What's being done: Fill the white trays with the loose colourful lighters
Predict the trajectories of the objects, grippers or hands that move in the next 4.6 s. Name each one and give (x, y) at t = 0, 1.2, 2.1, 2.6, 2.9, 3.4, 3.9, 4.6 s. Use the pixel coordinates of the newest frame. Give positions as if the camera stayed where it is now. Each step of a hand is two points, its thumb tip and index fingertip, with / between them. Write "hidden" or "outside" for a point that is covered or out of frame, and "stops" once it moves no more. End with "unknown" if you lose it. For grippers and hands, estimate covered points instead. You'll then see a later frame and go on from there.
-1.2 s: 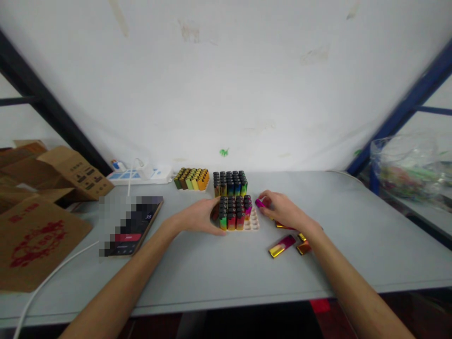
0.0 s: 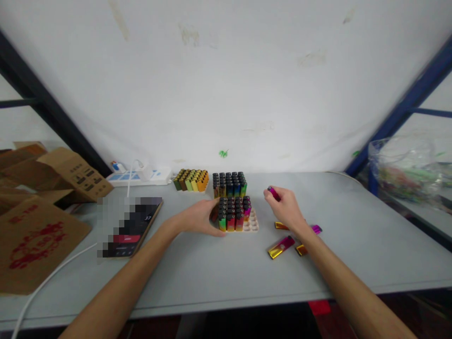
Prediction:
magenta and gold lighter: (275, 195) (250, 215) stops
magenta and gold lighter: (282, 226) (282, 226) (282, 226) (282, 226) (282, 226) (282, 213) (277, 190) (269, 198)
right hand: (264, 192)/(275, 203) (250, 213)/(254, 217) (246, 215)/(250, 217) (246, 219)/(255, 218) (276, 214)/(279, 212) (283, 220)/(284, 216) (276, 193)/(273, 196) (260, 192)/(265, 202)

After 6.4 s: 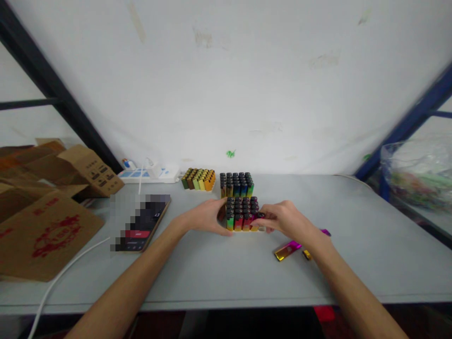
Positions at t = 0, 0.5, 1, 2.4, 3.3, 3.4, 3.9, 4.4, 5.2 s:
magenta and gold lighter: hidden (286, 216) (281, 200) (286, 197) (264, 202) (264, 203) stops
magenta and gold lighter: (308, 254) (308, 254) (308, 254) (308, 254) (308, 254) (308, 254) (308, 254) (321, 250) (291, 213)
magenta and gold lighter: (287, 250) (287, 250) (287, 250) (287, 250) (287, 250) (287, 250) (287, 250) (287, 250) (278, 215)
magenta and gold lighter: (323, 234) (323, 234) (323, 234) (323, 234) (323, 234) (323, 234) (323, 234) (323, 234) (292, 203)
right hand: (249, 221)/(261, 227) (274, 208)/(280, 211) (276, 199)/(277, 200) (274, 193)/(285, 207) (262, 197)/(266, 207) (261, 199)/(264, 206) (261, 212)/(259, 211) (309, 240)/(302, 212) (284, 203)/(283, 192)

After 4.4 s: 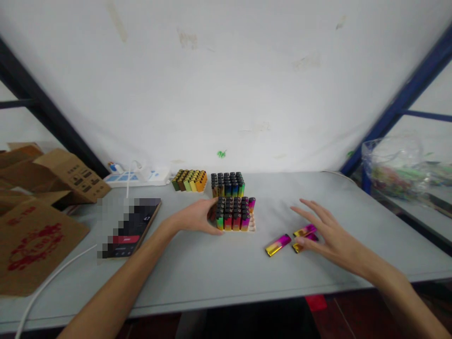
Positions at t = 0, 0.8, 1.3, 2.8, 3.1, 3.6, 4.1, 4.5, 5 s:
magenta and gold lighter: (304, 243) (279, 210) (284, 205) (269, 202) (267, 199) (259, 202) (254, 207) stops
magenta and gold lighter: (278, 245) (266, 213) (263, 215) (263, 215) (263, 215) (263, 215) (263, 215) (263, 215) (264, 211)
magenta and gold lighter: (305, 231) (278, 200) stops
right hand: (297, 234)/(291, 208) (275, 201)/(273, 190) (279, 206)/(285, 191) (265, 194)/(271, 209) (264, 188)/(263, 204) (260, 193)/(264, 203) (250, 207)/(254, 210) (267, 196)/(263, 200) (268, 212)/(269, 210)

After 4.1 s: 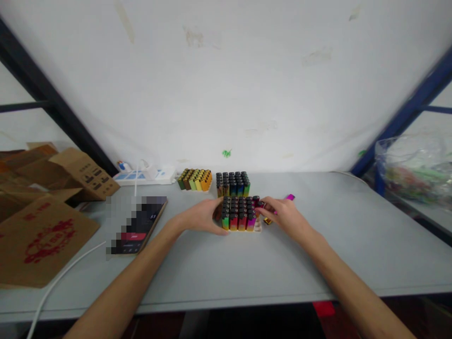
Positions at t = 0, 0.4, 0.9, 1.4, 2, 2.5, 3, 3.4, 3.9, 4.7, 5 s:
magenta and gold lighter: (269, 219) (269, 219) (272, 212) (279, 206) (290, 198) (285, 195) (264, 210) (259, 211) stops
magenta and gold lighter: (289, 199) (289, 199) (289, 199) (289, 199) (289, 199) (289, 199) (289, 199) (289, 199) (289, 200) (286, 185) (289, 193)
right hand: (256, 207)/(260, 210) (273, 196)/(269, 200) (274, 213)/(276, 210) (278, 195)/(275, 199) (277, 192)/(289, 207) (274, 193)/(276, 202) (262, 207)/(270, 219) (253, 212)/(262, 216) (282, 192)/(289, 192) (278, 180)/(280, 199) (281, 186)/(286, 203)

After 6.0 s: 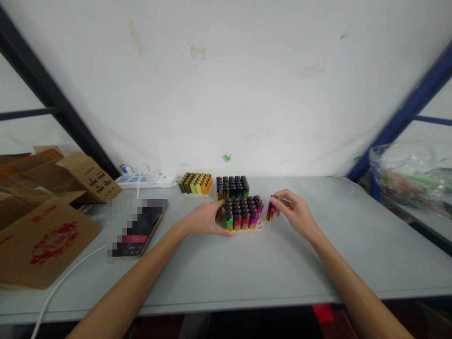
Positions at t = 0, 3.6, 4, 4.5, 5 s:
white tray of multicoloured lighters: (243, 216) (239, 204) (240, 210) (258, 212) (263, 213)
magenta and gold lighter: (271, 208) (258, 207) hidden hidden hidden
left hand: (233, 236)/(225, 217) (230, 221)/(229, 203) (233, 223)/(230, 213) (253, 223)/(251, 211) (251, 215)/(246, 214)

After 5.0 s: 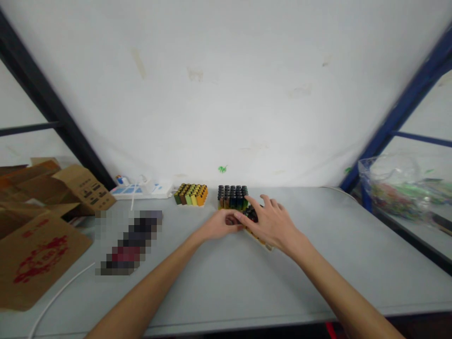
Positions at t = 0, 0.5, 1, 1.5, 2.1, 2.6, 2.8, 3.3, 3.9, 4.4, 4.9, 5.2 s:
white tray of multicoloured lighters: (257, 226) (256, 225) (274, 223) (283, 215) (280, 218) (281, 219) (280, 220) (281, 219) (282, 222) (280, 222) (265, 226) (265, 226)
bunch of red and gold lighters: hidden hidden hidden hidden hidden hidden hidden (287, 212) (295, 212) (302, 219) (294, 220) (295, 224)
left hand: (246, 228)/(241, 226) (239, 226)/(243, 221) (252, 229)/(249, 214) (296, 234)/(274, 197) (290, 236)/(275, 202) (291, 236)/(275, 202) (290, 235)/(275, 201) (290, 235)/(275, 201) (290, 234)/(274, 201) (288, 236)/(273, 203) (269, 238)/(259, 206) (269, 237)/(258, 206)
right hand: (236, 216)/(245, 198) (244, 218)/(248, 207) (264, 209)/(269, 201) (277, 195)/(277, 199) (276, 200)/(275, 205) (278, 200)/(272, 196) (274, 200)/(269, 201) (279, 202)/(277, 201) (287, 202)/(285, 201) (294, 204)/(292, 204) (286, 207)/(287, 212) (273, 199)/(270, 199)

